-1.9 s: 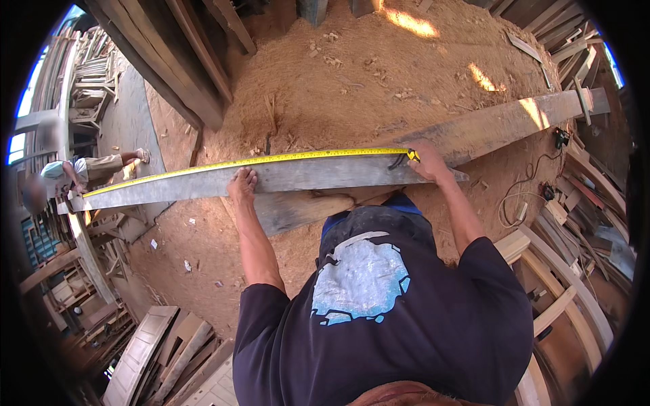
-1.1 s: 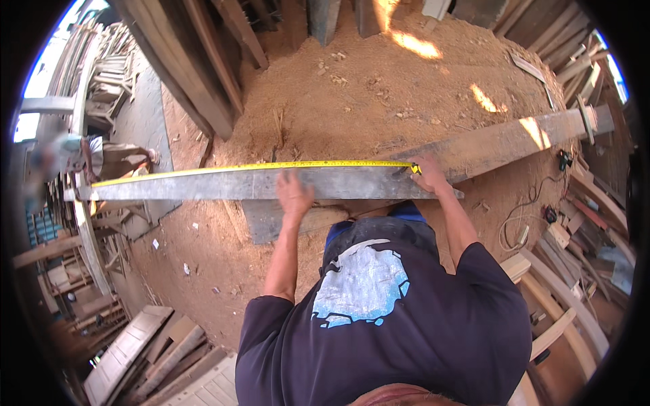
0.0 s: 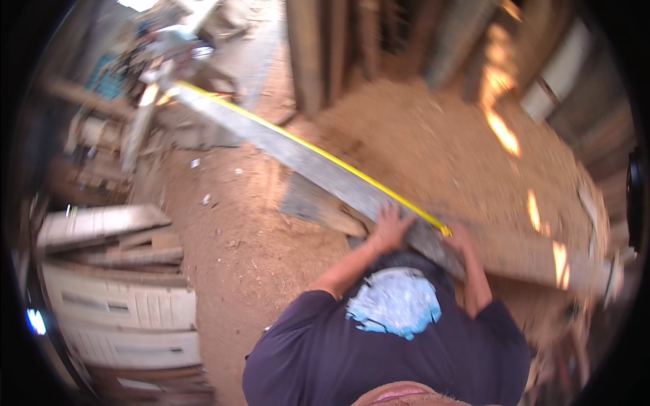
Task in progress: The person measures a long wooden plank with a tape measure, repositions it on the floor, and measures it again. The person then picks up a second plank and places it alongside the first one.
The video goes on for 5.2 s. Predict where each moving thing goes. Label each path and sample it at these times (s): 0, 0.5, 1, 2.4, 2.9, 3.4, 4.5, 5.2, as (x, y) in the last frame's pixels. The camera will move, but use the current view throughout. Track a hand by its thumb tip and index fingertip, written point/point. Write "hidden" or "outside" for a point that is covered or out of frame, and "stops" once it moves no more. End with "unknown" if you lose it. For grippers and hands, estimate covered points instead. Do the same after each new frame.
long gray wooden plank: (300, 158) (300, 158) (300, 158) (300, 158) (345, 184) (340, 186) (333, 187) (334, 197)
yellow and black tape measure: (446, 231) (413, 241) (395, 249) (433, 287) (455, 263) (451, 266) (455, 278) (459, 289)
left hand: (402, 242)/(413, 215) (345, 199)/(349, 201) (315, 186)/(317, 184) (371, 244)/(372, 247) (407, 231)/(403, 240) (417, 241)/(427, 241) (414, 260)/(419, 254) (426, 270)/(424, 268)
right hand: (439, 235)/(438, 225) (411, 240)/(407, 233) (390, 253)/(389, 241) (428, 284)/(429, 276) (451, 273)/(462, 263) (452, 278)/(454, 267) (450, 287)/(448, 278) (454, 300)/(454, 296)

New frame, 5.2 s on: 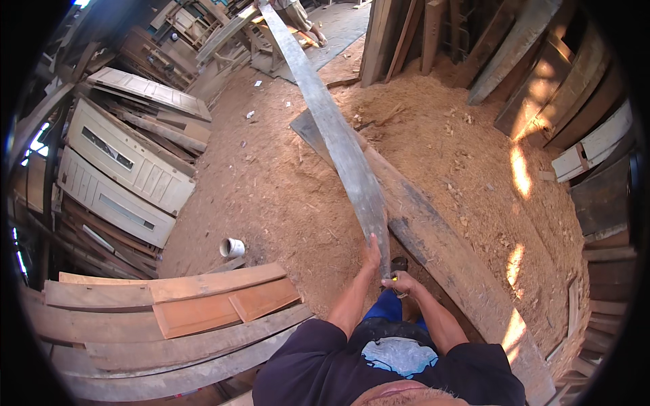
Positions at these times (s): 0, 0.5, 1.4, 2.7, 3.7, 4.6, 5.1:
long gray wooden plank: (330, 122) (343, 129) (331, 114) (349, 108) (349, 108) (320, 85) (324, 99)
yellow and black tape measure: (394, 279) (408, 302) (404, 263) (389, 156) (376, 130) (378, 147) (384, 171)
left hand: (373, 234)/(376, 238) (388, 258)/(390, 260) (368, 281)/(370, 272) (293, 191)/(295, 193) (304, 80)/(303, 89) (311, 80)/(316, 88) (326, 82)/(330, 63)
right hand: (382, 283)/(386, 284) (395, 303)/(398, 300) (400, 262)/(417, 246) (394, 140)/(386, 151) (367, 130)/(377, 136) (368, 144)/(384, 152) (374, 168)/(393, 173)

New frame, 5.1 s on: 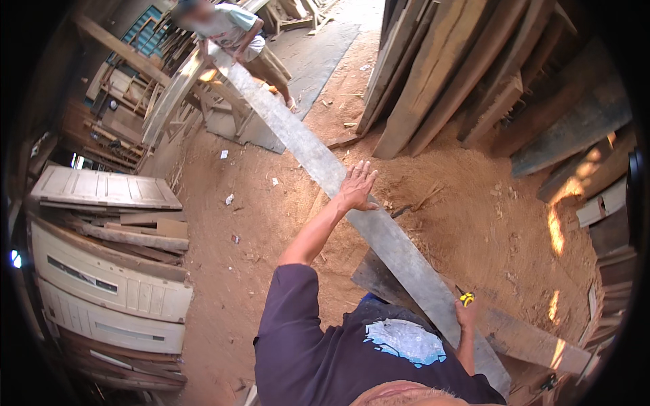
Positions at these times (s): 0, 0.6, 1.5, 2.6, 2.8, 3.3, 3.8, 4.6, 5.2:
long gray wooden plank: (378, 228) (413, 274) (431, 294) (473, 333) (473, 334) (484, 339) (518, 343) (469, 295) (497, 322)
yellow and black tape measure: (466, 298) (438, 363) (444, 348) (470, 367) (472, 366) (478, 368) (515, 374) (519, 379) (524, 386)
left hand: (374, 204)/(371, 170) (369, 175)/(366, 163) (371, 252)/(407, 236) (438, 323)/(472, 308) (438, 323)/(471, 306) (450, 326)/(481, 309) (495, 344)/(521, 323) (504, 350)/(531, 328) (502, 348)/(528, 328)
right hand: (458, 300)/(473, 295) (452, 359)/(450, 361) (464, 348)/(460, 344) (486, 368)/(481, 363) (490, 367)/(485, 363) (495, 367)/(492, 363) (529, 371)/(524, 370) (536, 369)/(527, 371) (534, 371)/(528, 376)

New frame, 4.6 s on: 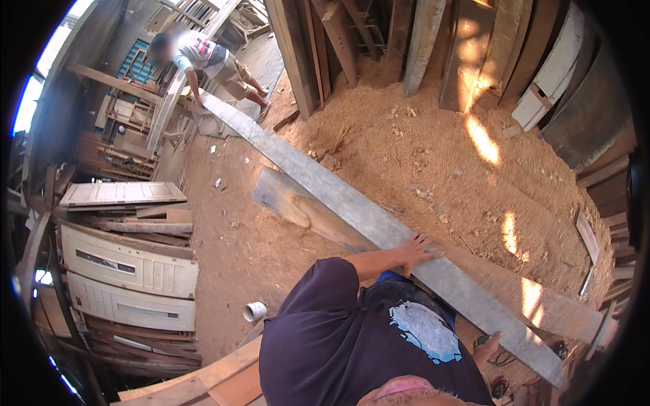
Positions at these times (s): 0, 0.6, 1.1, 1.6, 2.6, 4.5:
long gray wooden plank: (361, 213) (394, 242) (359, 214) (360, 216) (448, 287) (404, 251)
yellow and black tape measure: (481, 342) (480, 350) (512, 254) (507, 252) stops
left hand: (405, 277)/(443, 253) (403, 274)/(439, 252) (403, 273)/(440, 252) (405, 276)/(443, 253) (444, 285)/(454, 268) (461, 317)/(487, 308)
right hand: (501, 329)/(492, 332) (490, 329)/(483, 336) (513, 249)/(525, 248) (518, 335)/(522, 350) (505, 336)/(488, 339) (522, 326)/(532, 326)

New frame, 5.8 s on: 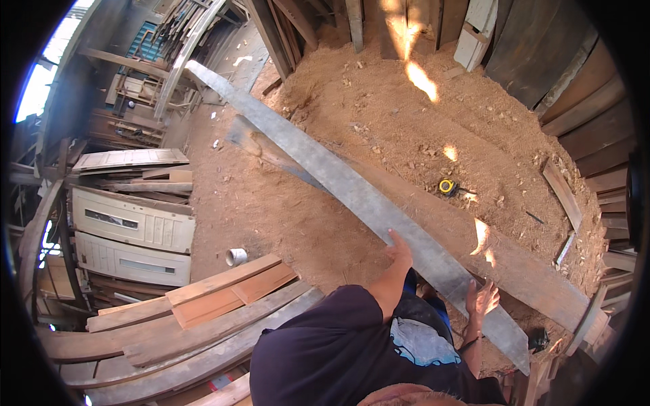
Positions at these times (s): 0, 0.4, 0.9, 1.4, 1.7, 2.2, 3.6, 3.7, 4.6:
long gray wooden plank: (355, 193) (356, 190) (357, 191) (349, 188) (342, 186) (372, 202) (433, 226) (438, 230) (416, 221)
left hand: (393, 231)/(394, 243) (396, 228)/(400, 244) (390, 228)/(397, 241) (382, 234)/(396, 229) (385, 232)/(396, 223) (396, 234)/(405, 229) (458, 268)/(463, 243) (473, 273)/(487, 245) (494, 276)/(499, 256)
right hand: (472, 284)/(489, 281) (473, 291)/(486, 288) (470, 292)/(479, 278) (470, 311)/(489, 291) (472, 311)/(487, 289) (481, 302)/(487, 284) (495, 274)/(509, 255) (496, 278)/(515, 259) (545, 312)/(558, 297)

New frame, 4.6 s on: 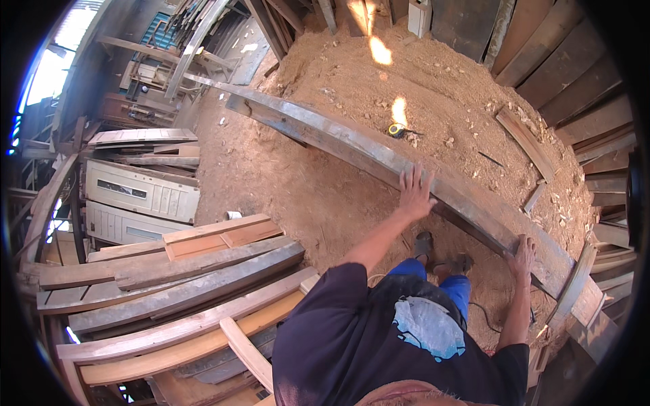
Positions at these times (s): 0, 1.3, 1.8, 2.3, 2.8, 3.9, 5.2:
long gray wooden plank: (345, 140) (494, 220) (496, 221) (470, 199) (386, 162) (303, 120) (250, 101)
left hand: (432, 198)/(430, 173) (414, 301)/(418, 285) (411, 302)/(415, 286) (417, 299)/(419, 282) (432, 287)/(428, 275) (387, 243)/(388, 249) (325, 229)/(328, 235)
right hand: (508, 255)/(521, 237) (511, 267)/(528, 251) (511, 268)/(525, 253) (515, 265)/(529, 250) (516, 265)/(530, 245) (470, 208)/(483, 188) (346, 133)/(354, 116)

